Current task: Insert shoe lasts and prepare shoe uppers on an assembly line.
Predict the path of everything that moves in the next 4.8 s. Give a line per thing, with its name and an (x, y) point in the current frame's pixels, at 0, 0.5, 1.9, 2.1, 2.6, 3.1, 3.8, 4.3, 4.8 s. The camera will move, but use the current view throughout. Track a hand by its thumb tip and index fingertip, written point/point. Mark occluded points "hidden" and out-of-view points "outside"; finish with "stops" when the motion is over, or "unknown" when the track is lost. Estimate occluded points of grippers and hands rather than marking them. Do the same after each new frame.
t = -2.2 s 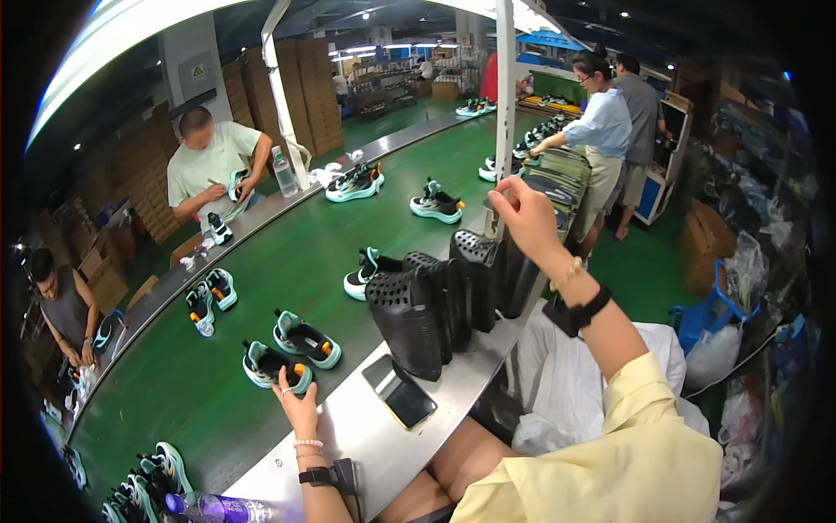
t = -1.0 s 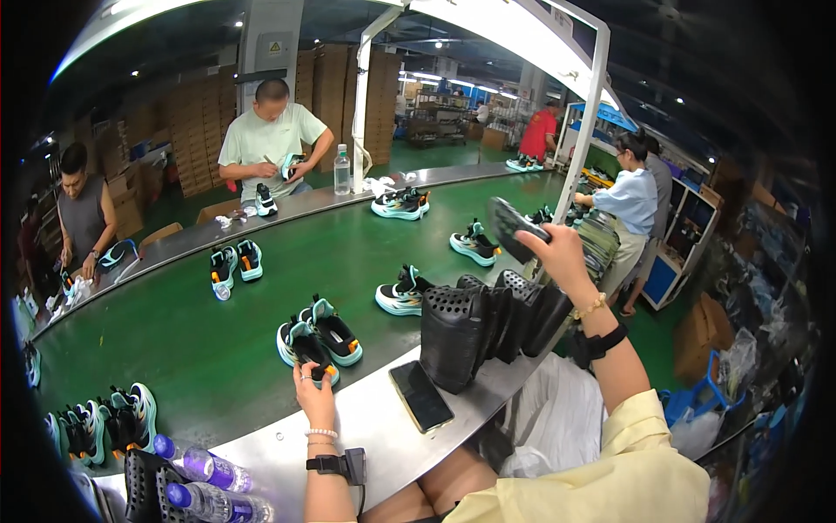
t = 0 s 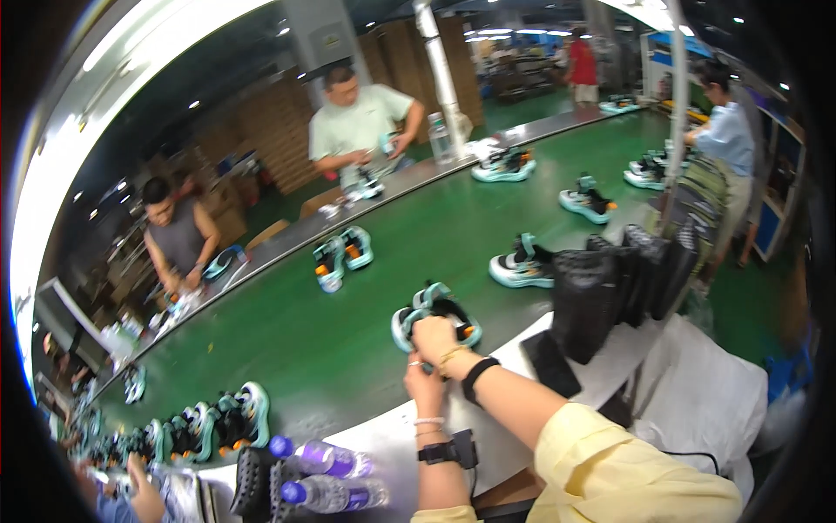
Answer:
black and mint sneaker: (410, 332) (411, 334) (421, 338) (402, 341) (391, 347) stops
black and mint sneaker: (455, 318) (455, 318) (455, 318) (455, 318) (455, 318) (455, 318) (417, 327) (408, 326) (399, 326)
black perforated shoe insert: hidden hidden (689, 209) (681, 200) (557, 361) (460, 370) (424, 322) (423, 343) hidden
left hand: (439, 364)/(428, 353) (436, 363)/(422, 350) (421, 341)/(397, 316) (401, 332)/(376, 314) (577, 391)/(570, 362) (412, 361)/(444, 336) (442, 351)/(426, 340) (439, 350)/(425, 342) (428, 363)/(410, 349)
right hand: (419, 335)/(425, 337) (421, 339)/(426, 339) (690, 227)/(699, 212) (692, 205)/(702, 194) (543, 335)/(549, 316) (482, 385)/(470, 349) (426, 321)/(441, 311) (419, 325)/(422, 325) (405, 327)/(406, 330)

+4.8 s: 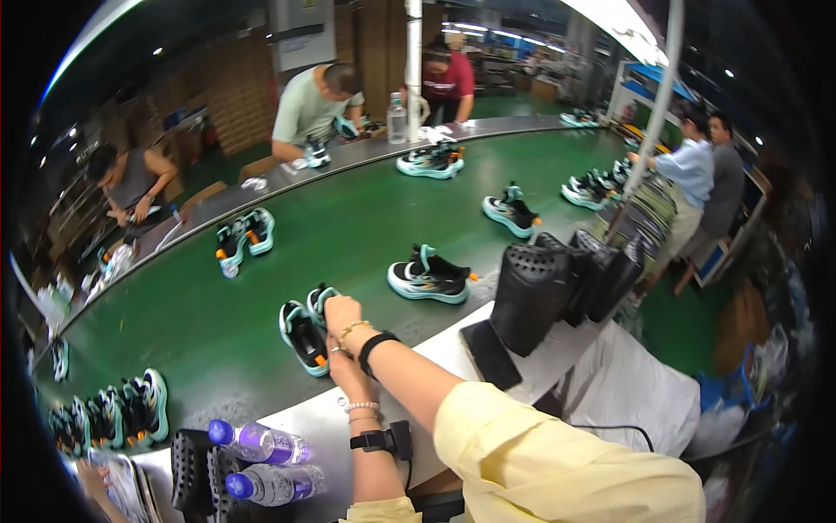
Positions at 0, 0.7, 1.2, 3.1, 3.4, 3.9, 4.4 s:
black and mint sneaker: (324, 310) (326, 305) (327, 308) (314, 332) stops
black and mint sneaker: (430, 277) (430, 277) (430, 277) (405, 289) (404, 302) (390, 294) (380, 300)
black perforated shoe insert: hidden hidden hidden (590, 250) (590, 247) (419, 306) (392, 313)
left hand: (352, 351)/(334, 334) (335, 342)/(335, 334) (333, 342)/(332, 334) (436, 305)/(421, 295) (423, 321)/(415, 315) (418, 329)/(403, 316) (411, 337)/(398, 323)
right hand: (329, 311)/(330, 314) (325, 305)/(324, 309) (320, 312)/(320, 315) (599, 251)/(616, 256) (597, 253)/(615, 256) (428, 303)/(452, 293) (386, 307)/(397, 306)

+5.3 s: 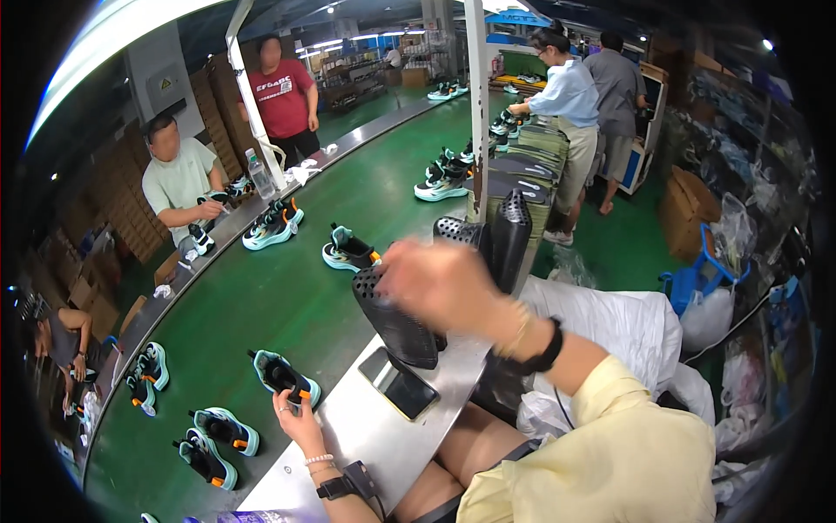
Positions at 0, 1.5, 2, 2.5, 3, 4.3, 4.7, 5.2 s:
black and mint sneaker: (285, 379) (302, 307) (263, 366) (190, 430) stops
black and mint sneaker: (351, 252) (343, 268) (307, 358) (305, 356) (300, 367) (288, 370) (287, 374) (282, 377)
black perforated shoe insert: hidden (560, 332) (401, 407) (297, 360) (291, 366) (282, 374) (286, 378) (284, 383)
left hand: (304, 399)/(291, 391) (357, 286)/(348, 281) (317, 382)/(307, 374) (324, 378)/(311, 371) (319, 384)/(306, 378) (316, 385)/(302, 383) (313, 389)/(301, 388) (309, 391)/(298, 389)
right hand: (390, 287)/(393, 268) (544, 315)/(540, 328) (397, 363)/(418, 363) (265, 323)/(306, 312) (261, 347)/(295, 338) (290, 386)/(300, 365) (293, 386)/(300, 363) (279, 387)/(301, 369)

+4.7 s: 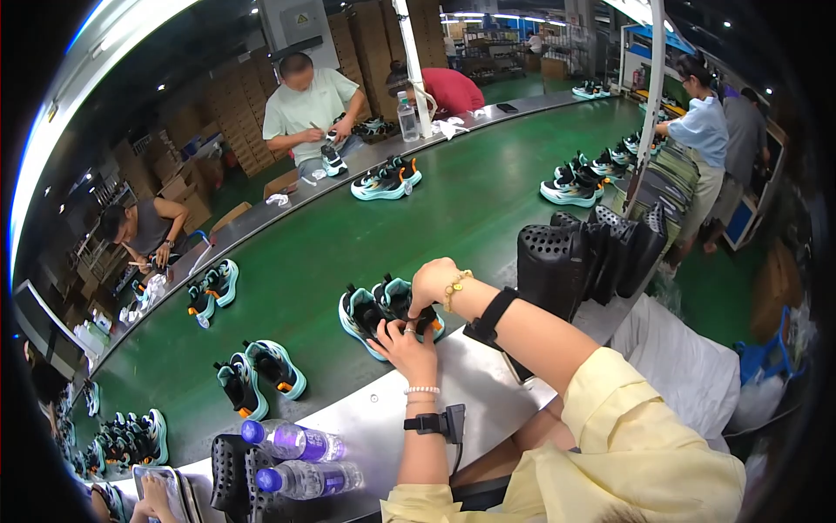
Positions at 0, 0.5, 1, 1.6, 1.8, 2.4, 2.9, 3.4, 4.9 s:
black and mint sneaker: (363, 318) (363, 318) (363, 318) (363, 318) (363, 318) (363, 318) (363, 318) (331, 322) (326, 331)
black and mint sneaker: (405, 306) (400, 308) (394, 309) (383, 309) (377, 309) (368, 318) (357, 313) (379, 323) (361, 319)
left hand: (429, 327)/(418, 323) (425, 328)/(414, 322) (418, 329)/(407, 323) (411, 336)/(403, 330) (405, 337)/(397, 333) (395, 354)/(389, 346) (390, 349)/(381, 342) (364, 330)/(355, 308) (380, 332)/(343, 329)
right hand: (416, 318)/(428, 298) (402, 314)/(428, 304) (396, 309)/(407, 296) (393, 314)/(396, 309) (387, 310)/(388, 310) (377, 325)/(378, 324) (375, 334)/(378, 326) (389, 335)/(395, 336) (410, 318)/(399, 321)

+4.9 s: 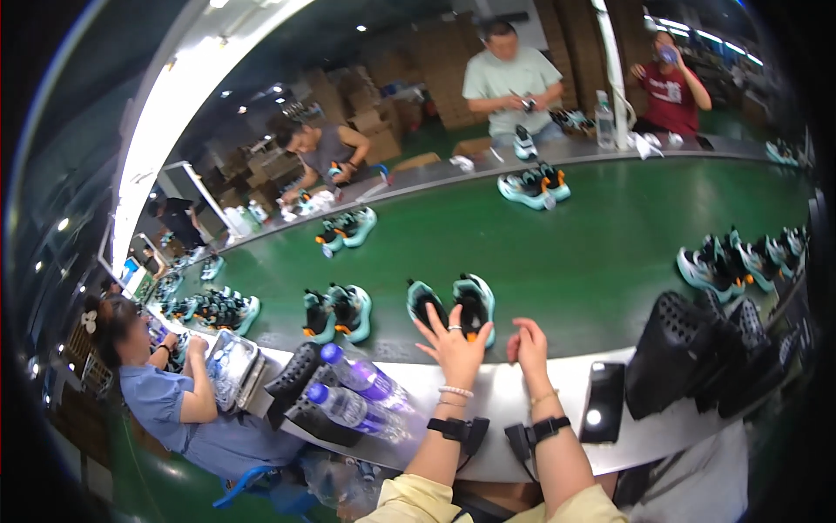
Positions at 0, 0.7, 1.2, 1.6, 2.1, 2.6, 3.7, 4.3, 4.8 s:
black and mint sneaker: (427, 307) (404, 300) (366, 315) stops
black and mint sneaker: (474, 307) (441, 305) (399, 320) stops
left hand: (489, 326)/(458, 308) (433, 327)/(422, 319) (476, 325)/(496, 333) (509, 332)/(518, 336) (503, 329)/(518, 340) (529, 346)/(527, 347) (542, 349)/(534, 319) (520, 351)/(524, 336) (521, 348)/(523, 343)
right hand: (524, 325)/(513, 323) (526, 323)/(510, 326) (534, 323)/(513, 333) (530, 341)/(514, 348) (568, 335)/(551, 345) (538, 345)/(532, 353) (541, 350)/(564, 324) (527, 350)/(525, 347) (526, 349)/(524, 348)

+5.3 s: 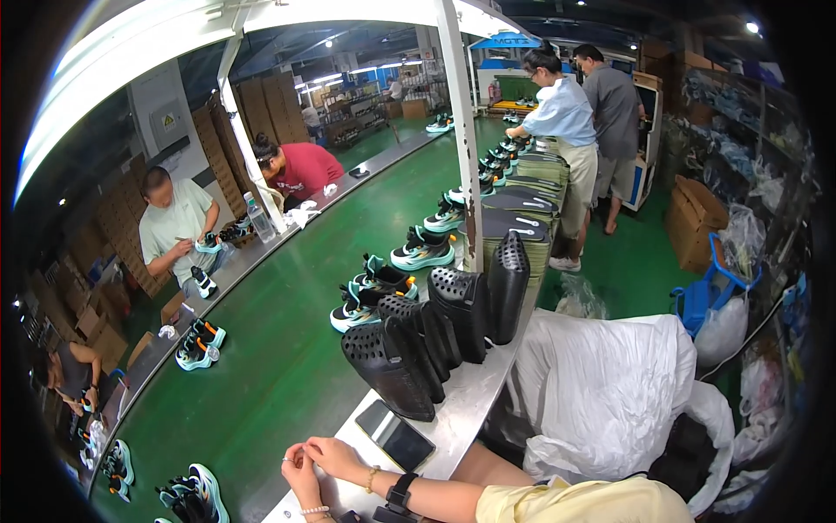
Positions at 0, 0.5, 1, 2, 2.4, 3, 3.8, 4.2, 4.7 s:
left hand: (307, 450)/(306, 446) (308, 450)/(307, 445) (309, 451)/(308, 445) (293, 448)/(314, 461) (294, 447)/(315, 460) (302, 447)/(316, 460) (310, 454)/(317, 455) (309, 449)/(320, 458) (301, 446)/(315, 447)
right hand: (308, 447)/(308, 447) (308, 447)/(308, 448) (308, 447)/(308, 448) (304, 448)/(309, 453) (303, 448)/(307, 457) (308, 445)/(312, 455) (299, 453)/(308, 462) (300, 458)/(313, 468) (302, 453)/(321, 470)

